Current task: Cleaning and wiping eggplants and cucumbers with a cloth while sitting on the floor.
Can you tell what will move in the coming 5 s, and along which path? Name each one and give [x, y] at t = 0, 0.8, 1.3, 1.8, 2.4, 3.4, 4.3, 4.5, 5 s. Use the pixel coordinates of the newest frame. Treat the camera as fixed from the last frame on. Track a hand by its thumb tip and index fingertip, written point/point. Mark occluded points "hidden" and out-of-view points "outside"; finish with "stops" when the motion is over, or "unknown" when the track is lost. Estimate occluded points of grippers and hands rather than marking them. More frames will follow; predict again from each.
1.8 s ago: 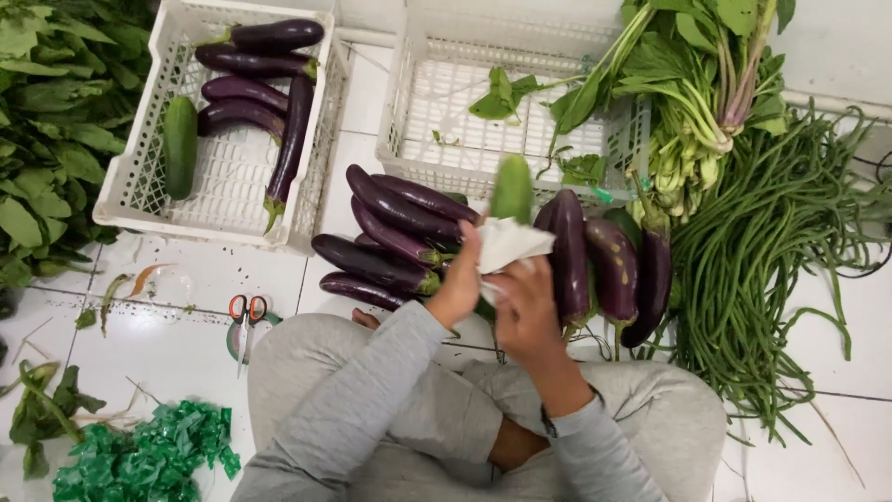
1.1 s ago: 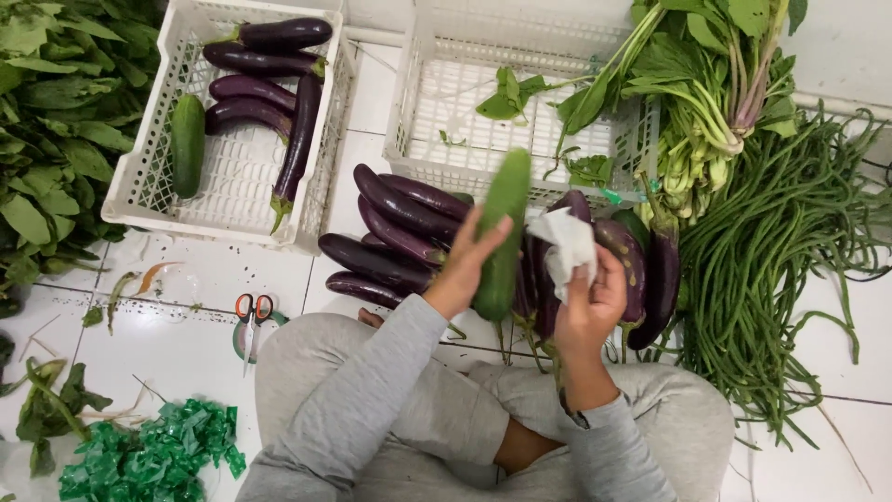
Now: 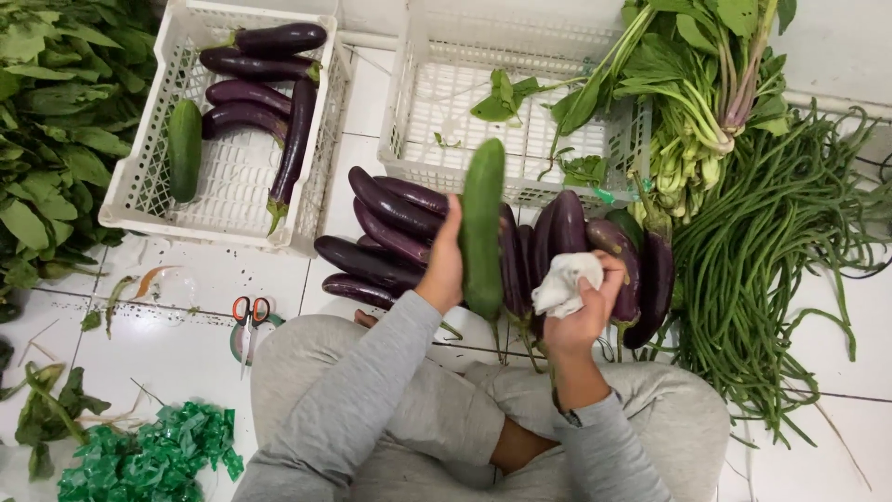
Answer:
green cucumber: [481, 229] [461, 217] [478, 235] [497, 258] [480, 246] [449, 210] [517, 289] [488, 263] [424, 218]
white cloth: [566, 283] [477, 252] [532, 267] [515, 251] [536, 286] [508, 280] [558, 241] [498, 262] [505, 286]
left hand: [449, 193]/[492, 210] [434, 185]/[454, 184] [445, 195]/[495, 212] [487, 215]/[513, 227] [463, 205]/[477, 219] [429, 192]/[444, 185] [507, 254]/[526, 258] [478, 230]/[505, 236] [377, 192]/[437, 188]
right hand: [581, 281]/[594, 266] [478, 296]/[476, 275] [558, 280]/[555, 275] [510, 286]/[503, 259] [586, 285]/[567, 266] [506, 282]/[504, 256] [544, 259]/[565, 218] [493, 284]/[490, 256] [509, 303]/[503, 279]

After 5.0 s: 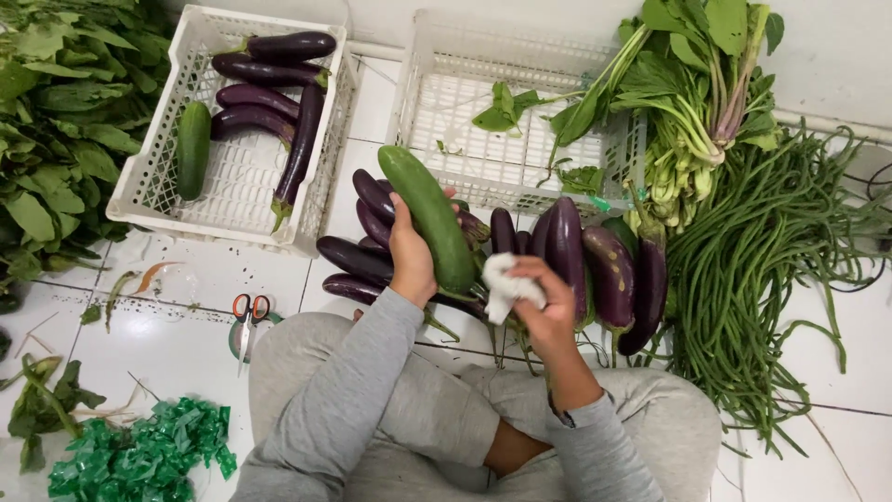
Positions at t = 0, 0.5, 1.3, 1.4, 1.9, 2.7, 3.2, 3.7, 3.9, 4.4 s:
green cucumber: [433, 218] [513, 282] [462, 226] [476, 235] [540, 281] [549, 284] [496, 249] [515, 275] [538, 290] [515, 295]
white cloth: [509, 286] [549, 258] [482, 301] [486, 301] [585, 280] [605, 243] [531, 267] [543, 304] [562, 327] [535, 328]
left hand: [389, 191]/[446, 189] [499, 233]/[522, 235] [445, 196]/[456, 201] [468, 207]/[469, 204] [564, 316]/[553, 251] [558, 294]/[556, 266] [492, 237]/[498, 222] [502, 253]/[511, 218] [443, 287]/[470, 227] outside
right hand: [513, 303]/[508, 278] [543, 269]/[564, 226] [462, 307]/[481, 260] [471, 306]/[487, 257] [620, 275]/[591, 243] [616, 266]/[598, 247] [518, 275]/[513, 289] [480, 316]/[522, 254] [519, 326]/[538, 280] [500, 318]/[513, 291]

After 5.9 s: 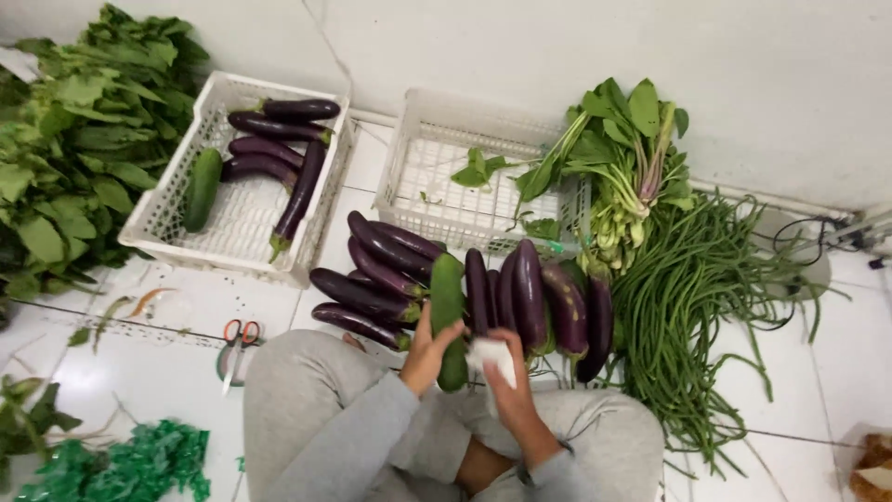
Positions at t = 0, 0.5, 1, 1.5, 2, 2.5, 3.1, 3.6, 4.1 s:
green cucumber: [447, 319] [449, 343] [467, 340] [485, 351] [393, 282] [275, 229] [242, 232] stops
white cloth: [491, 360] [520, 374] [470, 365] [506, 329] [452, 362] [479, 369] [496, 363] [527, 313] [508, 326]
plump purple eggplant: [528, 293] [528, 293] [528, 293] [528, 293] [528, 293] [528, 293] [528, 293] [528, 293] [480, 291]
left hand: [457, 327]/[452, 304] [458, 367]/[457, 339] [437, 349]/[464, 333] [471, 352]/[485, 336] [347, 273]/[389, 272] [305, 251]/[287, 220] [439, 303]/[426, 289] [490, 307]/[478, 292] [485, 275]/[488, 285]
right hand: [486, 365]/[490, 336] [519, 391]/[527, 367] [468, 383]/[461, 350] [494, 337]/[515, 294] [462, 386]/[460, 360] [491, 380]/[485, 361] [511, 357]/[514, 344] [530, 309]/[532, 293] [524, 297]/[517, 295]

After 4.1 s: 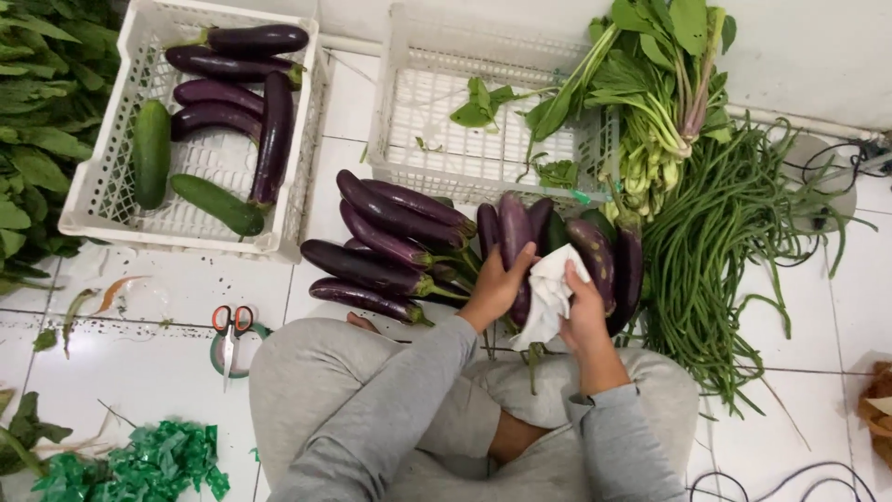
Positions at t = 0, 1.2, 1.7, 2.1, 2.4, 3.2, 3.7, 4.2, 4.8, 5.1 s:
white cloth: [549, 293] [528, 252] [568, 278] [629, 270] [638, 266] [515, 297] [634, 262] [542, 291] [609, 263] [627, 271]
plump purple eggplant: [516, 254] [521, 226] [551, 260] [584, 291] [574, 278] [504, 223] [578, 292] [557, 240] [577, 301] [566, 273]
left hand: [530, 243]/[527, 249] [501, 223]/[519, 203] [557, 279]/[553, 239] [590, 313]/[586, 263] [578, 308]/[558, 269] [501, 227]/[505, 206] [580, 307]/[578, 271] [532, 262]/[538, 232] [590, 337]/[587, 277] [584, 308]/[570, 264]
right hand: [569, 261]/[557, 257] [512, 285]/[505, 270] [554, 272]/[554, 246] [643, 247]/[634, 252] [678, 255]/[683, 249] [499, 303]/[515, 249] [645, 245]/[648, 227] [525, 307]/[510, 268] [626, 245]/[624, 243] [669, 263]/[642, 232]

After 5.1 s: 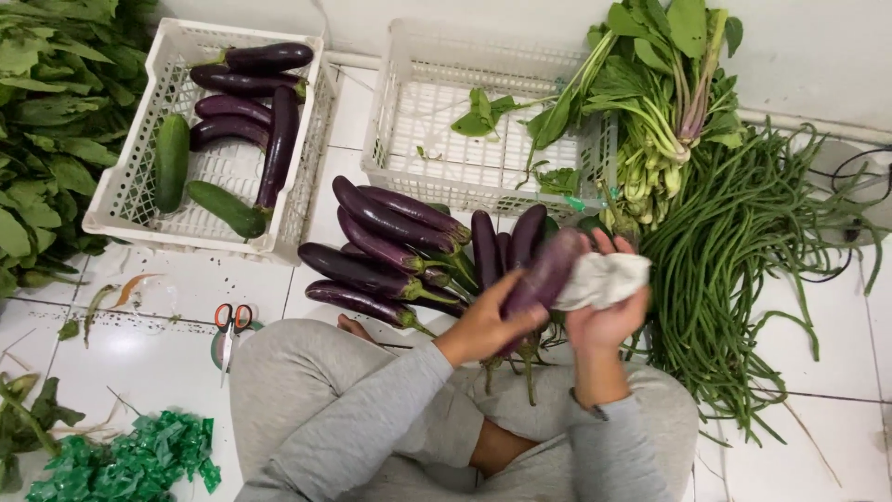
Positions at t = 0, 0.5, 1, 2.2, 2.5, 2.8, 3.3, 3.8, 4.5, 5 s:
white cloth: [604, 280] [584, 279] [604, 278] [499, 270] [496, 273] [500, 287] [586, 270] [631, 278] [470, 271] [519, 272]
plump purple eggplant: [541, 282] [537, 304] [538, 274] [479, 230] [477, 230] [476, 230] [536, 306] [546, 299] [465, 219] [526, 283]
left hand: [546, 317]/[541, 273] [540, 320]/[544, 280] [542, 310]/[532, 279] [454, 234]/[467, 209] [456, 235]/[467, 208] [455, 235]/[463, 208] [549, 316]/[548, 268] [548, 340]/[541, 294] [447, 233]/[460, 213] [502, 281]/[517, 254]
right hand: [646, 272]/[621, 239] [550, 272]/[579, 239] [631, 260]/[633, 237] [486, 296]/[507, 246] [504, 289]/[501, 257] [504, 301]/[504, 279] [562, 262]/[591, 229] [659, 266]/[640, 239] [476, 302]/[471, 269] [537, 276]/[543, 237]

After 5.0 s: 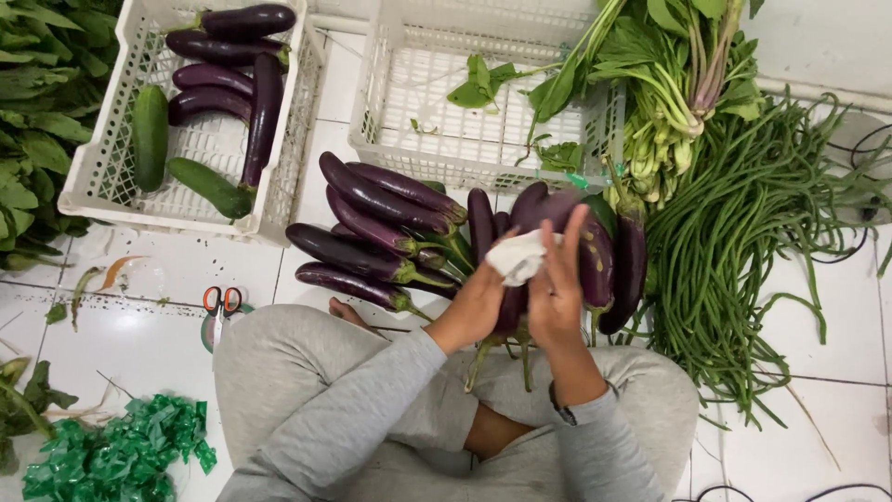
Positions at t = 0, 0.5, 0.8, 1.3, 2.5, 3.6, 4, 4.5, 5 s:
white cloth: [519, 257] [651, 249] [650, 252] [551, 236] [509, 256] [499, 262] [597, 276] [574, 293] [534, 312]
plump purple eggplant: [527, 265] [575, 298] [563, 288] [502, 231] [200, 161] [153, 159] stops
purple eggplant with tan spots: [596, 261] [596, 261] [596, 261] [596, 261] [596, 261] [596, 261] [577, 239] [595, 242] [512, 261]
left hand: [501, 265]/[517, 235] [550, 337]/[558, 285] [548, 329]/[556, 269] [477, 236]/[486, 207] [209, 188]/[167, 200] [389, 273]/[399, 262] [461, 266]/[461, 238] [484, 272]/[484, 253] [540, 312]/[527, 246]
right hand: [538, 260]/[545, 218] [674, 252]/[665, 242] [712, 260]/[682, 228] [554, 251]/[577, 232] [543, 248]/[554, 238] [514, 255]/[524, 238] [576, 265]/[612, 248] [578, 253]/[621, 241] [519, 260]/[535, 250]

